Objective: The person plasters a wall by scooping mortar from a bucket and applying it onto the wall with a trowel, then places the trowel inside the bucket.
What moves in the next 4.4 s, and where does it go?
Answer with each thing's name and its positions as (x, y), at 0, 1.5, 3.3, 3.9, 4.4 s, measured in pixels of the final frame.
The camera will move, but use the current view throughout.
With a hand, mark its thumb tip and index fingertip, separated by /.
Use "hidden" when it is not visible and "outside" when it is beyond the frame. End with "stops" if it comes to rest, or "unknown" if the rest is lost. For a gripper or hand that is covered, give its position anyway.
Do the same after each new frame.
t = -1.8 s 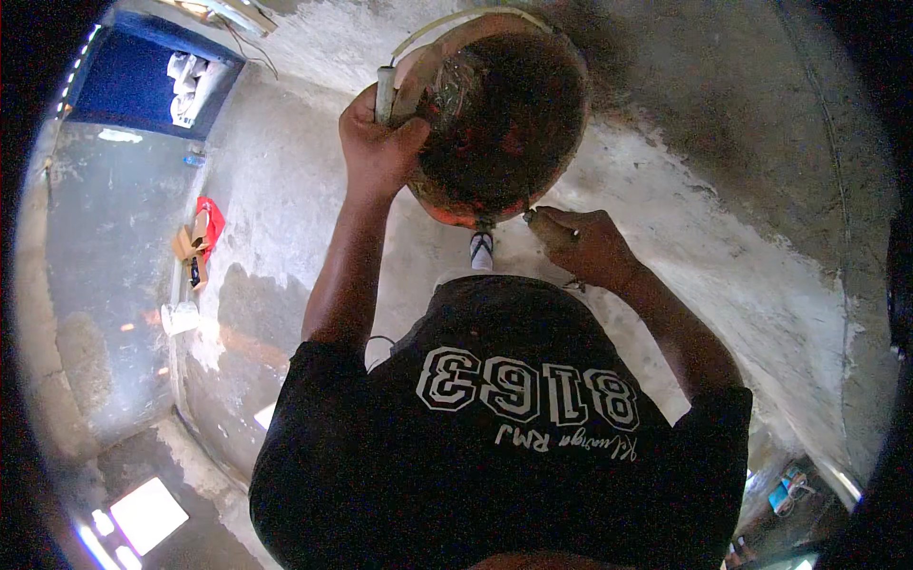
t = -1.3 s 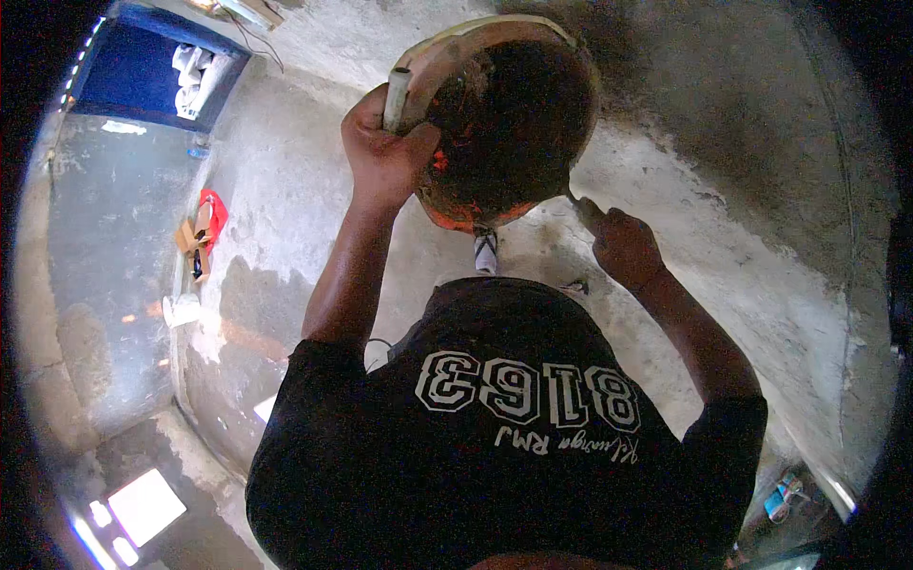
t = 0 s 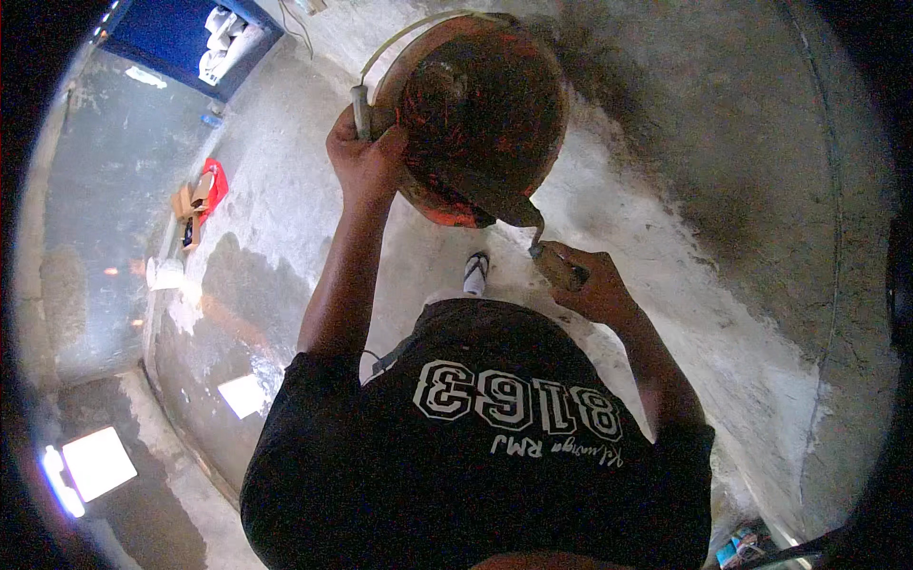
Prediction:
orange mortar bucket: (471, 120) (421, 184) (433, 183) (433, 192) (450, 186)
pointed metal trowel: (516, 212) (570, 122) (600, 96) (579, 153) (624, 190)
left hand: (398, 128)/(391, 112) (383, 182)/(380, 172) (399, 176)/(396, 166) (403, 182)/(399, 172) (414, 175)/(416, 166)
right hand: (559, 291)/(550, 253) (584, 168)/(594, 166) (595, 164)/(602, 160) (585, 192)/(593, 214) (616, 255)/(619, 242)

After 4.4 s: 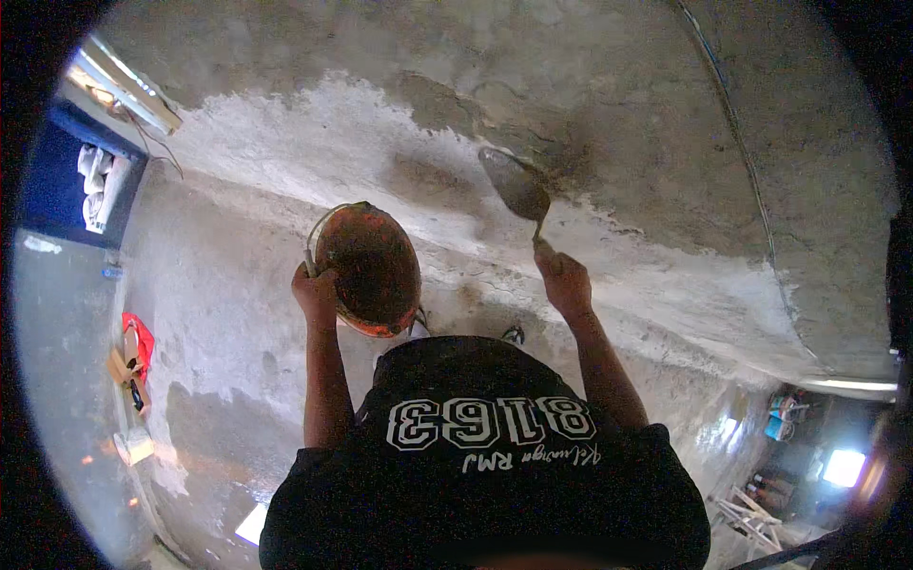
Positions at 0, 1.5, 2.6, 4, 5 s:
orange mortar bucket: (367, 269) (401, 255) (386, 250) (377, 241) (373, 243)
pointed metal trowel: (528, 201) (666, 243) (690, 278) (652, 271) (708, 255)
left hand: (330, 273)/(327, 264) (355, 250)/(342, 240) (332, 239)/(326, 240) (336, 225)/(324, 227) (324, 229)/(307, 227)
right hand: (545, 262)/(542, 249) (635, 277)/(628, 281) (667, 294)/(648, 290) (632, 291)/(612, 297) (687, 285)/(664, 287)

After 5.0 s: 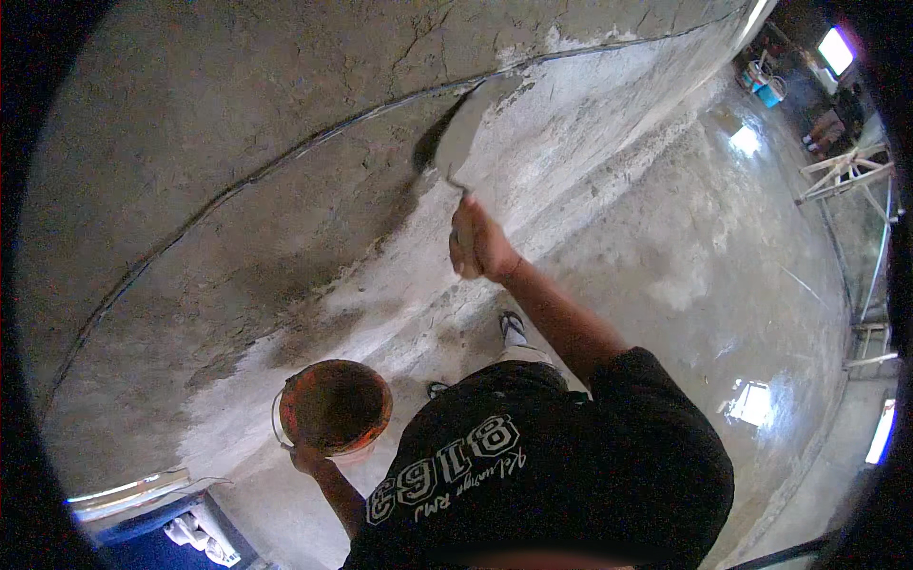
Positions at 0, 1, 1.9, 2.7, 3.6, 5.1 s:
orange mortar bucket: (335, 409) (338, 400) (345, 412) (349, 396) (313, 422) (309, 445)
pointed metal trowel: (456, 154) (446, 199) (489, 144) (506, 223) (355, 358) (332, 393)
left hand: (302, 438)/(295, 446) (302, 426)/(302, 431) (314, 437)/(308, 440) (320, 427)/(308, 419) (289, 447)/(278, 444) (281, 450)/(267, 441)
right hand: (476, 200)/(462, 231) (468, 238)/(460, 264) (491, 192)/(488, 214) (521, 265)/(528, 273) (403, 325)/(382, 328) (341, 354)/(333, 360)

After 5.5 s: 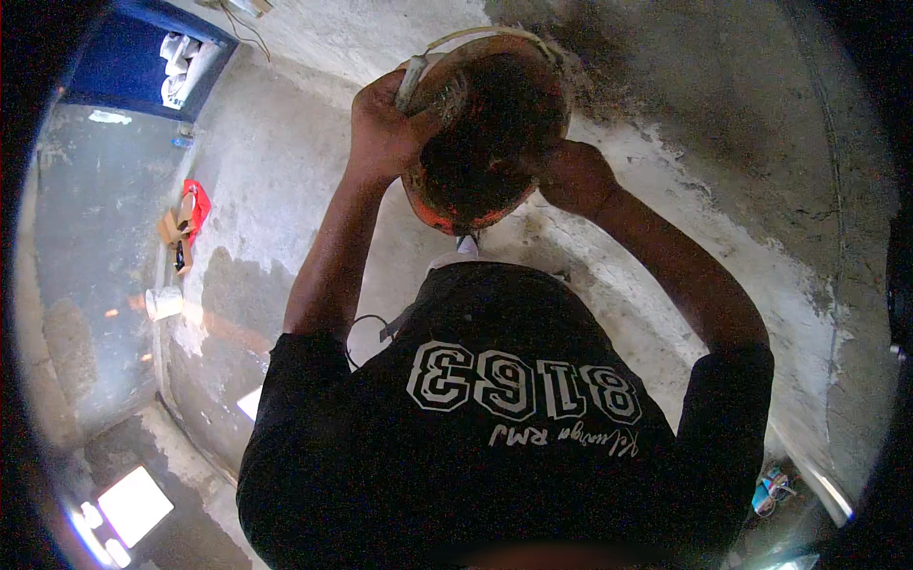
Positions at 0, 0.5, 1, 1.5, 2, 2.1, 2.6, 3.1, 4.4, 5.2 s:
orange mortar bucket: (485, 135) (467, 114) (481, 136) (490, 149) (487, 145) (489, 146) (480, 150) (480, 149) (471, 158) (469, 153)
pointed metal trowel: (511, 162) (481, 125) (631, 196) (714, 290) (760, 302) (763, 296) (767, 297) (765, 280) (760, 280) (758, 290)
left hand: (444, 106)/(440, 79) (393, 109)/(386, 101) (408, 133)/(400, 118) (433, 122)/(434, 108) (430, 124)/(428, 109) (431, 124)/(428, 109) (421, 129)/(419, 114) (422, 131)/(418, 115) (416, 137)/(412, 130) (413, 136)/(415, 135)
right hand: (553, 173)/(535, 161) (531, 171)/(532, 150) (617, 269)/(638, 248) (671, 319)/(684, 318) (711, 321)/(715, 314) (714, 317)/(716, 308) (725, 313)/(722, 300) (725, 308)/(720, 289) (719, 301)/(711, 289) (724, 316)/(711, 295)

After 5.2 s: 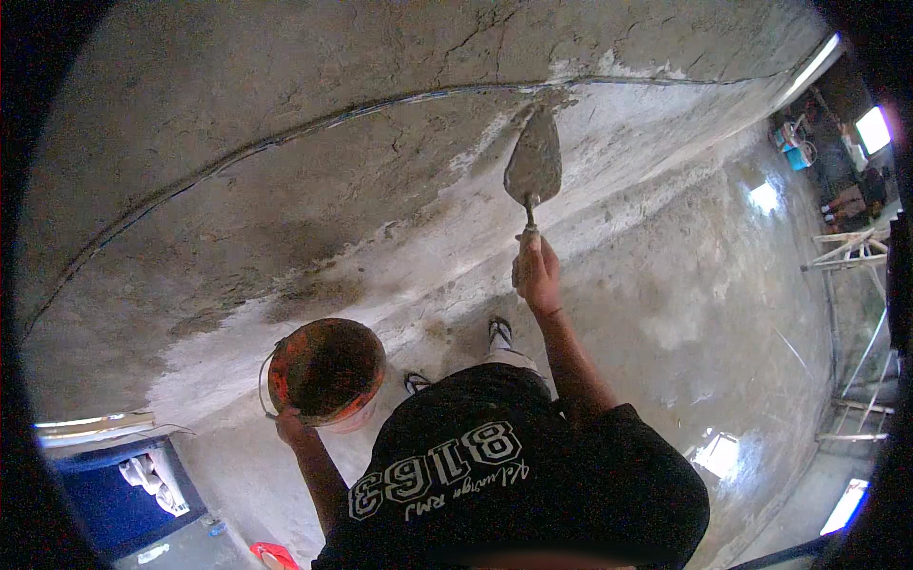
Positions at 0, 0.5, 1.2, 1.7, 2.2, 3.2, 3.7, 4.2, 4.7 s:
pointed metal trowel: (532, 177) (537, 164) (550, 191) (523, 195) (476, 170) (512, 181) (476, 230) (448, 232) (459, 218)
left hand: (292, 407)/(293, 404) (294, 407)/(293, 408) (296, 408)/(299, 409) (298, 406)/(296, 404) (292, 406)/(290, 404) (292, 401)/(295, 404) (292, 397)/(292, 395) (296, 397)/(294, 394) (295, 390)/(290, 384)
right hand: (538, 235)/(519, 236) (540, 221)/(522, 227) (549, 239)/(534, 250) (530, 244)/(518, 257) (480, 226)/(461, 242) (512, 232)/(487, 249) (485, 271)/(473, 288) (463, 278)/(457, 292) (479, 254)/(467, 276)

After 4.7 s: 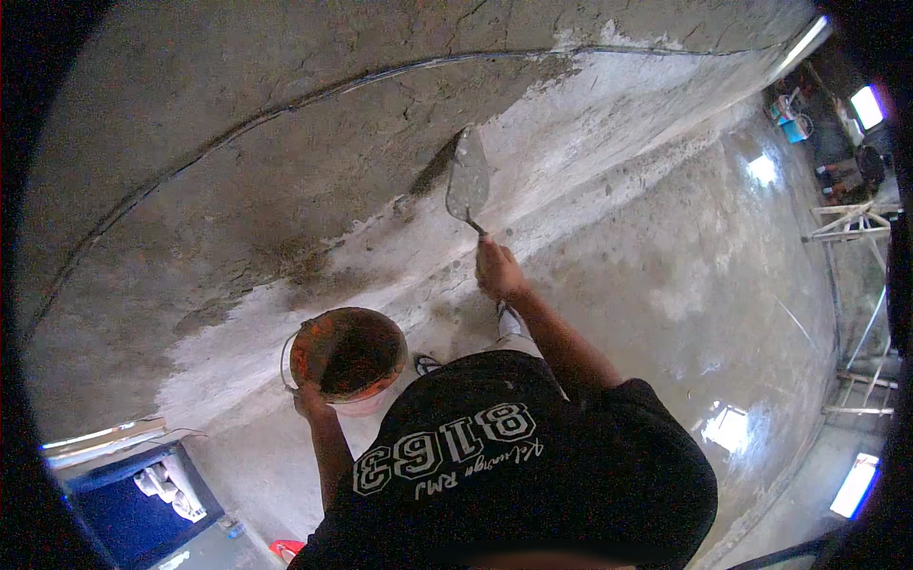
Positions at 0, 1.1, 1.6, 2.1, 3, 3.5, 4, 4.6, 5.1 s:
orange mortar bucket: (348, 358) (354, 354) (360, 350) (366, 343) (351, 415) stops
pointed metal trowel: (468, 192) (449, 209) (468, 162) (463, 236) (322, 287) (324, 255) (316, 260) (342, 282) (358, 243)
left hand: (309, 378)/(302, 373) (316, 378)/(317, 376) (323, 374)/(321, 373) (336, 369)/(334, 371) (336, 443)/(326, 443) (327, 444)/(321, 442) stops
right hand: (490, 227)/(478, 250) (470, 254)/(461, 243) (488, 205)/(474, 226) (501, 266)/(509, 278) (379, 299)/(382, 289) (375, 282)/(386, 270) (361, 285)/(384, 283) (380, 293)/(400, 291) (414, 275)/(418, 267)

